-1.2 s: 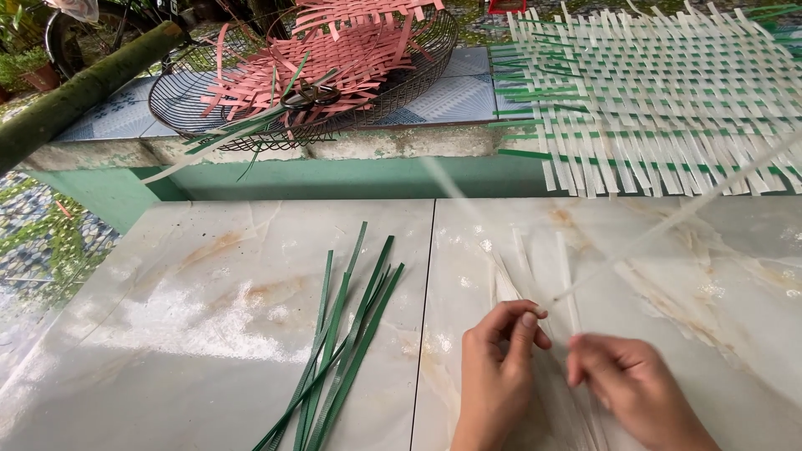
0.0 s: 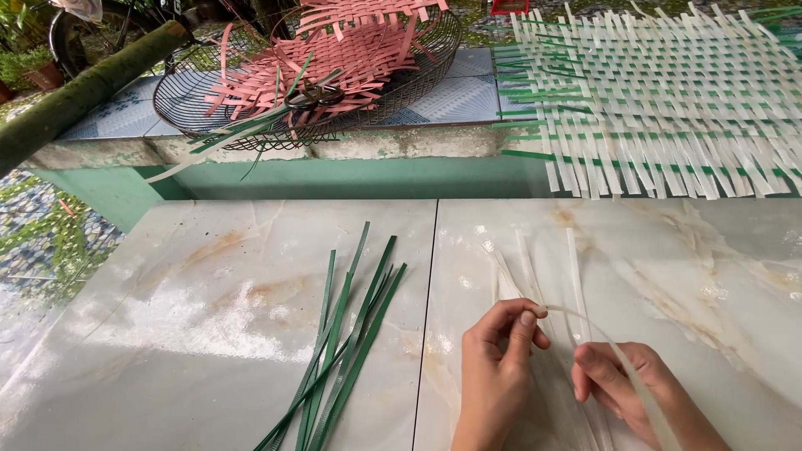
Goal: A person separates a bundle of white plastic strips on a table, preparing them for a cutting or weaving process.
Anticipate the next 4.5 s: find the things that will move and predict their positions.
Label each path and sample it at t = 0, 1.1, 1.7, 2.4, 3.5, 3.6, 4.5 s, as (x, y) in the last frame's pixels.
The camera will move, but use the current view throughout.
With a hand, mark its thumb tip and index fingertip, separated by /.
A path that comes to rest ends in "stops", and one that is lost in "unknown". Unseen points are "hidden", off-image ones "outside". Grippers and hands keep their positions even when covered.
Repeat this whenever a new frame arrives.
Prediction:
translucent white plastic strip: (620, 357) (595, 362) (552, 370) (546, 337) (591, 343) (594, 346) (553, 386)
translucent white plastic strip: (561, 282) (536, 271) (536, 269) hidden (607, 310) (599, 312) hidden
left hand: (529, 313)/(546, 318) (524, 313)/(541, 319) (527, 317)/(545, 322) (517, 311)/(532, 314) (583, 384)/(565, 414) (580, 384)/(559, 413) (454, 318)/(491, 362)
right hand: (579, 350)/(587, 404) (579, 350)/(585, 403) (562, 368)/(577, 415) (573, 364)/(577, 410) (591, 350)/(609, 384) (592, 350)/(611, 385) (551, 389)/(610, 416)

